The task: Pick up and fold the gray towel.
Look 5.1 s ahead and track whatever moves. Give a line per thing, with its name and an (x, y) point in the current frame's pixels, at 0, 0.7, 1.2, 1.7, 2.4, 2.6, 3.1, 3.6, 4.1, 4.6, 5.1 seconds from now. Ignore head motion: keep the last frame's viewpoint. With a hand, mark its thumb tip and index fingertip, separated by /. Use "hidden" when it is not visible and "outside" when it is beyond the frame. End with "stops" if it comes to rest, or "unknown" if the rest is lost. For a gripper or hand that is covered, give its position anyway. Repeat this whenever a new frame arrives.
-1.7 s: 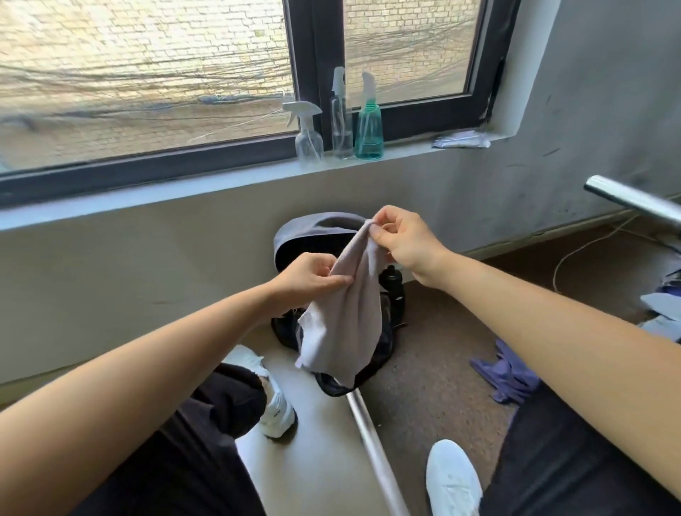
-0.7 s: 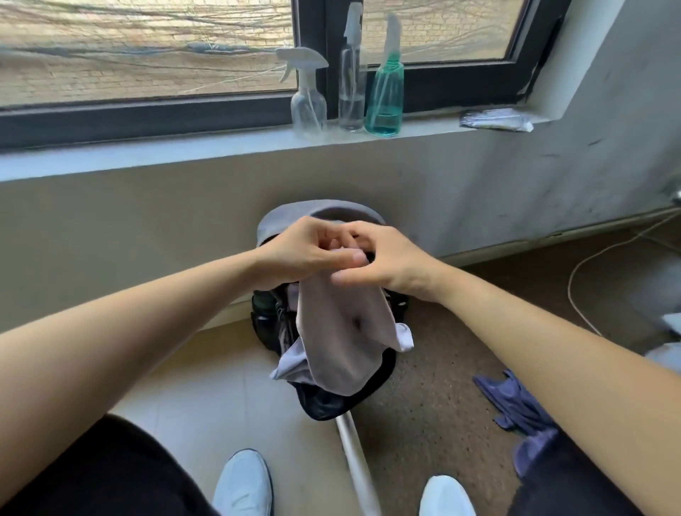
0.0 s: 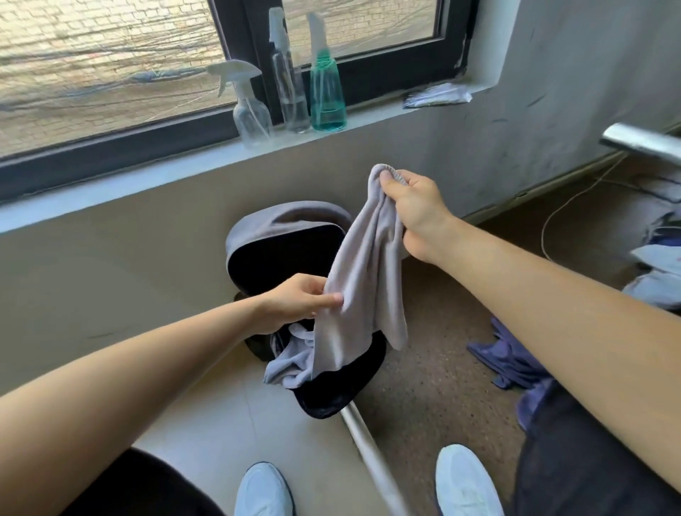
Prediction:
light gray towel: (356, 287) (365, 288) (375, 301) (364, 300) (368, 304) (361, 310) (350, 316) (358, 302) (374, 271) (365, 273) (322, 263)
left hand: (347, 296)/(346, 304) (349, 295)/(345, 291) (306, 323)/(287, 315) (327, 254)/(322, 248) (334, 272)/(333, 266) (333, 256)/(317, 273) (335, 248)/(330, 263) (338, 258)/(333, 270) (315, 332)/(318, 325) (287, 297)/(283, 303) (234, 198)/(227, 209)
right hand: (380, 175)/(381, 187) (376, 202)/(387, 206) (443, 195)/(446, 201) (378, 223)/(369, 206) (353, 246)/(350, 243) (350, 249)/(349, 247) (342, 253)/(332, 251) (348, 224)/(341, 222) (395, 183)/(387, 182) (402, 185)/(397, 183) (403, 197)/(399, 201)

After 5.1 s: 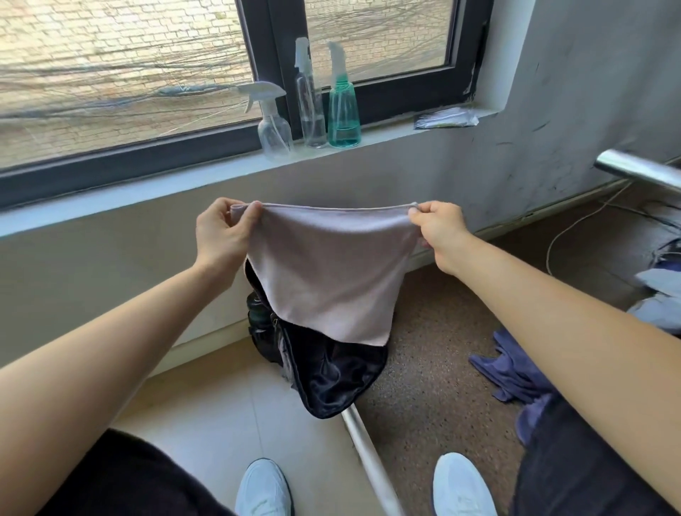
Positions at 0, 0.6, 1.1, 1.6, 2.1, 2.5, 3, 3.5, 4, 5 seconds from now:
light gray towel: (332, 266) (339, 293) (340, 278) (353, 337) (358, 322) (354, 322) (322, 303) (348, 304) (371, 262) (334, 290)
left hand: (256, 203)/(249, 212) (262, 229)/(252, 238) (290, 239)/(287, 243) (338, 256)/(336, 262) (312, 264)/(315, 252) (312, 312)/(307, 298) (320, 271)/(313, 267) (335, 294)/(336, 283) (327, 323)/(324, 313) (280, 253)/(277, 260)
right hand: (409, 209)/(406, 213) (413, 213)/(411, 220) (378, 212)/(382, 220) (340, 258)/(337, 254) (349, 266)/(350, 263) (354, 265)/(353, 260) (348, 276)/(345, 250) (337, 242)/(340, 242) (413, 185)/(419, 194) (381, 245)/(393, 255)

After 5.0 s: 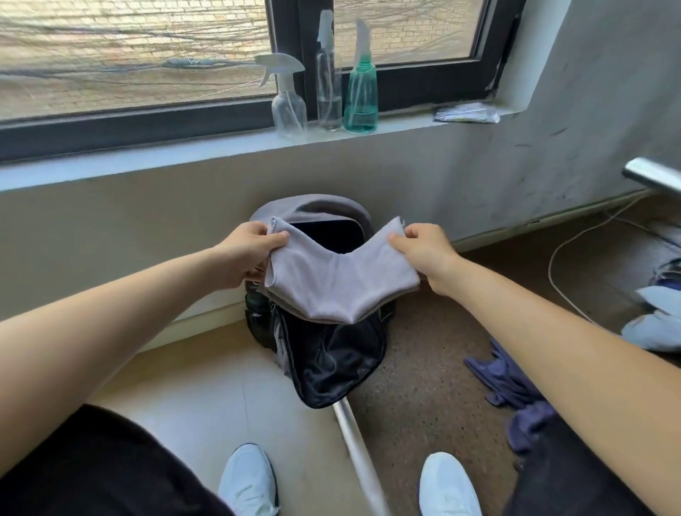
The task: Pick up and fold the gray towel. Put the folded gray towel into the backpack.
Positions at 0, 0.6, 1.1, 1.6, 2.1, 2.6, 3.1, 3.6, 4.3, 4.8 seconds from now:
light gray towel: (340, 279) (352, 292) (360, 264) (350, 249) (350, 259) (358, 268) (336, 251) (323, 277) (312, 288) (307, 286)
left hand: (288, 235)/(284, 242) (342, 235)/(341, 255) (310, 230)/(314, 244) (339, 261)/(339, 254) (335, 276)/(334, 228) (344, 248)/(347, 235) (338, 266)/(349, 205) (300, 282)/(337, 272) (356, 315)/(337, 291) (372, 331)/(369, 314)
right hand: (393, 236)/(405, 247) (337, 237)/(353, 258) (363, 235)/(362, 235) (381, 233)/(375, 233) (374, 232)/(361, 243) (370, 234)/(361, 242) (348, 226)/(337, 235) (352, 336)/(350, 321) (383, 333)/(372, 317) (434, 359)/(436, 343)

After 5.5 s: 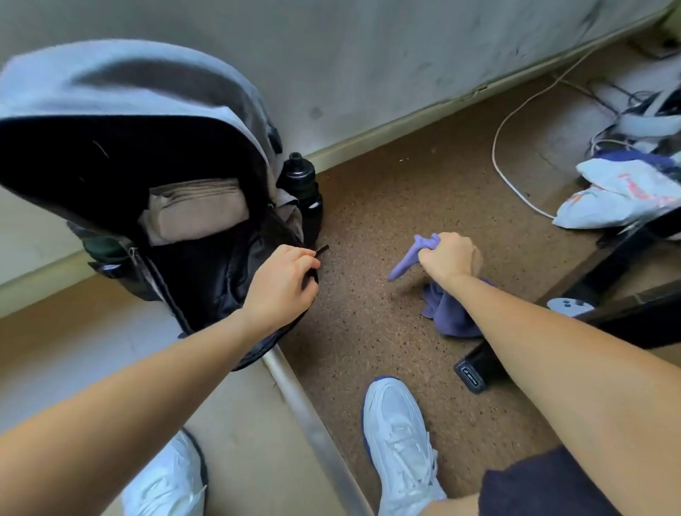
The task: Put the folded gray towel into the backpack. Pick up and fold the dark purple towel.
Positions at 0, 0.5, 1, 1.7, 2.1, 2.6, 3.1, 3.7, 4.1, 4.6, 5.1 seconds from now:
left hand: (308, 280)/(313, 267) (302, 239)/(300, 166) (47, 25)/(101, 73) outside/(13, 142) (111, 229)/(90, 168) (75, 224)/(80, 215) outside outside (21, 100)/outside (92, 112)/(133, 106) (98, 171)/(100, 82)
right hand: (426, 249)/(433, 248) (369, 184)/(341, 185) (241, 120)/(231, 64) (97, 159)/(167, 171) (94, 184)/(136, 193) (182, 231)/(196, 222) (232, 196)/(250, 207) (324, 166)/(348, 178) (180, 101)/(140, 101) (75, 135)/(123, 127) (142, 74)/(174, 109)

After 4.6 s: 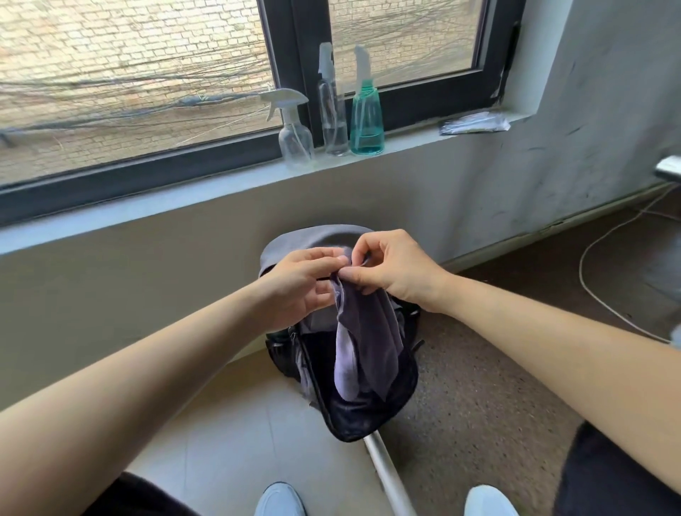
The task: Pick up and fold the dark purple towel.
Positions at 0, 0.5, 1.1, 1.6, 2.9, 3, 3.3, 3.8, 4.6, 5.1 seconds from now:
dark purple towel: (365, 330) (369, 340) (324, 319) (323, 315) (354, 295) (358, 302) (370, 310) (348, 354) (334, 316) (355, 340)
left hand: (344, 264)/(353, 260) (345, 286)/(351, 255) (265, 249)/(275, 232) (225, 264)/(233, 261) (272, 243)/(270, 249) (282, 246)/(281, 251) (332, 259)/(329, 262) (339, 263)/(347, 276) (314, 274)/(313, 265) (341, 280)/(331, 264)
right hand: (341, 273)/(357, 270) (359, 249)/(368, 261) (400, 354)/(412, 346) (382, 274)/(389, 272) (416, 210)/(423, 232) (405, 205)/(418, 228) (362, 235)/(386, 262) (334, 290)/(346, 283) (377, 263)/(370, 254) (330, 281)/(344, 286)

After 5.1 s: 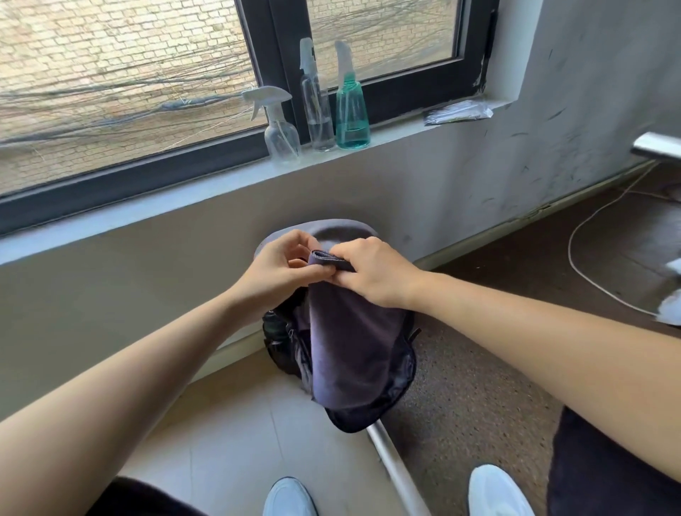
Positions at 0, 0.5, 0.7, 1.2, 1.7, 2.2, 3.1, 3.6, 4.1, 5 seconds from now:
dark purple towel: (351, 330) (359, 290) (361, 270) (356, 269) (339, 282) (350, 288) (354, 250) (348, 279) (353, 276) (346, 270)
left hand: (334, 272)/(324, 257) (339, 299)/(343, 284) (318, 323)/(328, 313) (284, 264)/(286, 263) (268, 248)/(267, 259) (345, 259)/(335, 264) (282, 215)/(321, 255) (358, 276)/(331, 257) (343, 262)/(329, 238) (351, 272)/(360, 239)
right hand: (324, 274)/(338, 278) (349, 220)/(371, 236) (384, 185)/(402, 206) (429, 216)/(433, 240) (401, 235)/(404, 255) (352, 245)/(352, 263) (380, 226)/(373, 234) (360, 232)/(374, 247) (376, 236)/(368, 256) (367, 224)/(350, 237)

